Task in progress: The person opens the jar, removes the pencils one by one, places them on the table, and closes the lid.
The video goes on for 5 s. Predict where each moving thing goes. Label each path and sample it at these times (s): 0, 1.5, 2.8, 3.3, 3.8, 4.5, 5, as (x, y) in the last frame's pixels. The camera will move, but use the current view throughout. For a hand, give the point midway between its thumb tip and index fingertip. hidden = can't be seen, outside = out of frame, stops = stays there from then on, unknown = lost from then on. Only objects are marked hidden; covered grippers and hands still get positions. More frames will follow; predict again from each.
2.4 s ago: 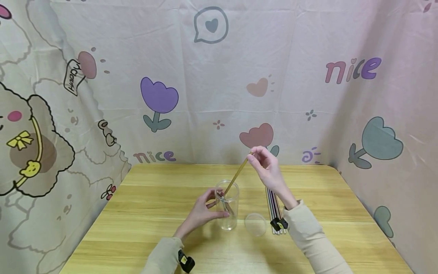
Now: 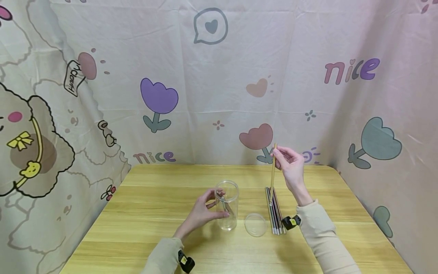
yellow pencil: (273, 172) (278, 196) (282, 203) (282, 205) stops
right hand: (270, 150) (269, 168) (273, 180) (276, 183) (276, 186) (275, 190) (275, 193)

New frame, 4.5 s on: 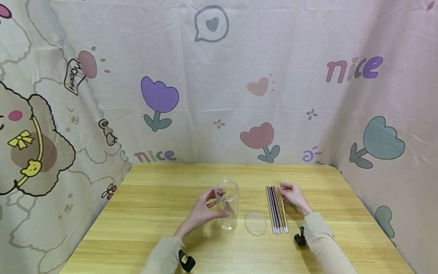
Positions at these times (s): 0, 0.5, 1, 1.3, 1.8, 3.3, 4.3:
right hand: (276, 190) (276, 192) (275, 193) (275, 193) (276, 194) (275, 187) (255, 179)

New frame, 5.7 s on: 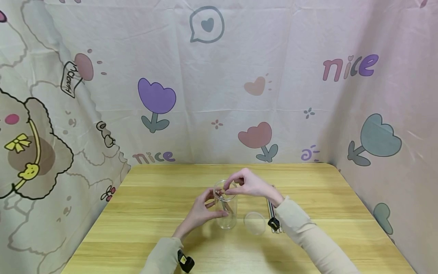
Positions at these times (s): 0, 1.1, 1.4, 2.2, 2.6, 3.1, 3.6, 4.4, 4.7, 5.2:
pinkish-red pencil: (224, 203) (224, 203) (224, 202) (229, 190) (235, 183) (241, 177) (251, 169) (266, 168) (273, 175) (280, 185)
right hand: (221, 194) (214, 196) (216, 194) (230, 177) (240, 168) (255, 159) (268, 155) (283, 151) (284, 152) (281, 159)

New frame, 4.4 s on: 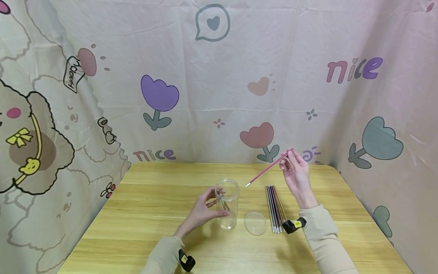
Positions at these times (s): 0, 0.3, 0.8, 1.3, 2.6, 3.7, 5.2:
pinkish-red pencil: (268, 168) (275, 175) (282, 186) (286, 192) (289, 202) (288, 204) (283, 207)
right hand: (286, 151) (287, 153) (284, 159) (280, 167) (284, 180) (282, 183) (276, 191)

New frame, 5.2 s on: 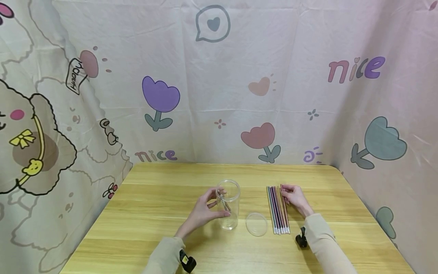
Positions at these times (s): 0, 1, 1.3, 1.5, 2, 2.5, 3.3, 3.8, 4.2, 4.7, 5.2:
right hand: (278, 191) (278, 193) (278, 193) (278, 192) (279, 193) (280, 192) (273, 181) (261, 175) (251, 176) (239, 178) (228, 184)

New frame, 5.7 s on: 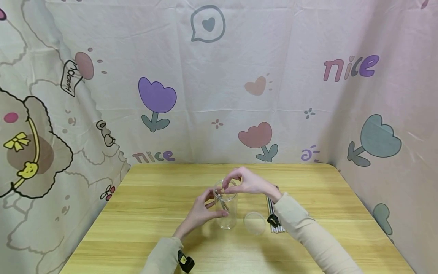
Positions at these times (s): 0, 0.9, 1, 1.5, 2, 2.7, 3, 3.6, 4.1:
teal pencil: (222, 203) (223, 203) (223, 203) (223, 203) (225, 198) (233, 188) (237, 184) (249, 172) (256, 167)
right hand: (219, 193) (215, 199) (215, 199) (216, 198) (222, 189) (239, 176) (247, 171) (267, 159) (276, 156)

